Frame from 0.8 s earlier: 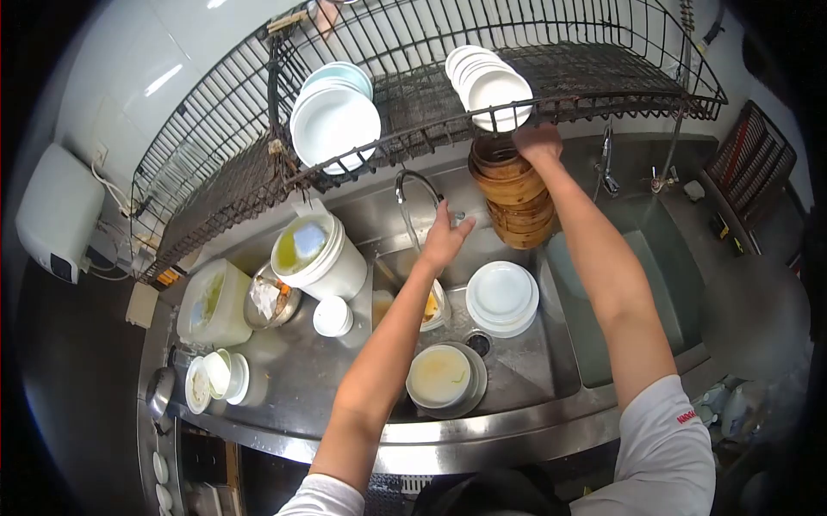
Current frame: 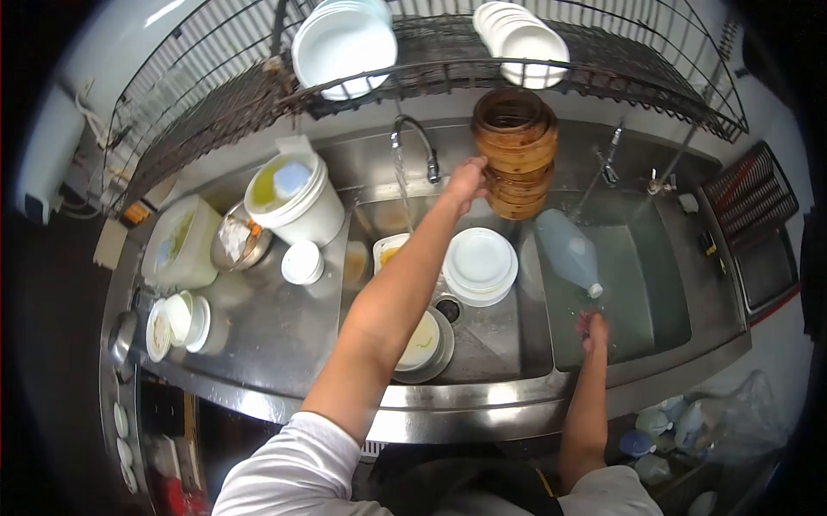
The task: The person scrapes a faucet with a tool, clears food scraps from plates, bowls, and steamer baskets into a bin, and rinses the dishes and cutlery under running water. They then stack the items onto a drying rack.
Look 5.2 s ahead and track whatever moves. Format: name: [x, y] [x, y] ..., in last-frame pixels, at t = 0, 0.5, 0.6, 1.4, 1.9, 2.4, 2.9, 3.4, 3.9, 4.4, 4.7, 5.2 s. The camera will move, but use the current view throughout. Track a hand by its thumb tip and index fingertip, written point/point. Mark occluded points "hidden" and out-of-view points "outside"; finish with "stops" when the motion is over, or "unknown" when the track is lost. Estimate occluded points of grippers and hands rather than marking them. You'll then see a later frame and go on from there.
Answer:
round white plate with sauce stains: [158, 330] [158, 330] [158, 330] [158, 330] [158, 330] [166, 328] [173, 323] [167, 327] [146, 325] [124, 350] stops
left hand: [484, 162]/[483, 162] [429, 218]/[438, 218] [424, 232]/[430, 235] [396, 318]/[403, 314] [209, 347]/[212, 342] [150, 347]/[149, 351] [149, 335]/[154, 337] [145, 343]/[150, 345] [123, 344]/[128, 345] [110, 350]/[116, 352] [119, 343]/[125, 346] [126, 344]/[131, 340]
right hand: [594, 312]/[588, 310] [571, 228]/[567, 221] [583, 274]/[579, 269] [608, 308]/[601, 306] [470, 224]/[470, 221] [238, 319]/[242, 318] [252, 316]/[254, 318] [252, 316]/[255, 318] [240, 310]/[244, 309] [108, 354]/[119, 349] [106, 358]/[116, 351] [110, 362]/[118, 356]

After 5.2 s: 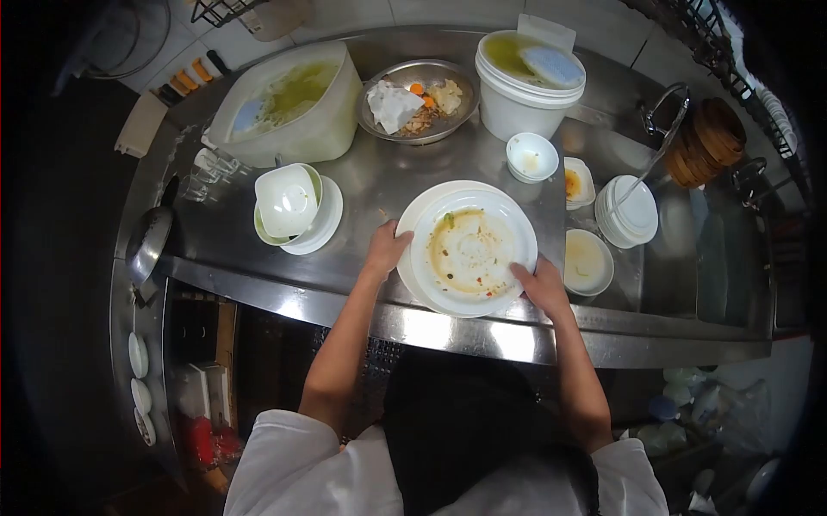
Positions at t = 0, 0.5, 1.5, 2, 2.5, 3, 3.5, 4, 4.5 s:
round white plate with sauce stains: [474, 250] [487, 251] [620, 209] [601, 214] [631, 233] [619, 238] [597, 221] [602, 201] hidden
large white oval plate: [446, 245] [459, 242] [478, 239] stops
small white plate: [632, 208] [632, 208] [632, 208] [632, 208] [632, 208] [632, 208] [614, 201] [633, 216] [610, 206]
left hand: [411, 234]/[407, 230] [431, 231]/[426, 227] [617, 214]/[611, 210] [593, 208]/[584, 209] [584, 203]/[578, 210] [599, 222]/[592, 224] [589, 219]/[582, 221] [597, 215]/[594, 216] [606, 234]/[604, 233]
right hand: [516, 268]/[524, 260] [520, 260]/[533, 255] [638, 225]/[626, 223] [608, 212]/[603, 217] [654, 237]/[654, 235] [639, 241]/[639, 239] [615, 209]/[610, 210] [641, 228]/[634, 228] [608, 220]/[600, 220]

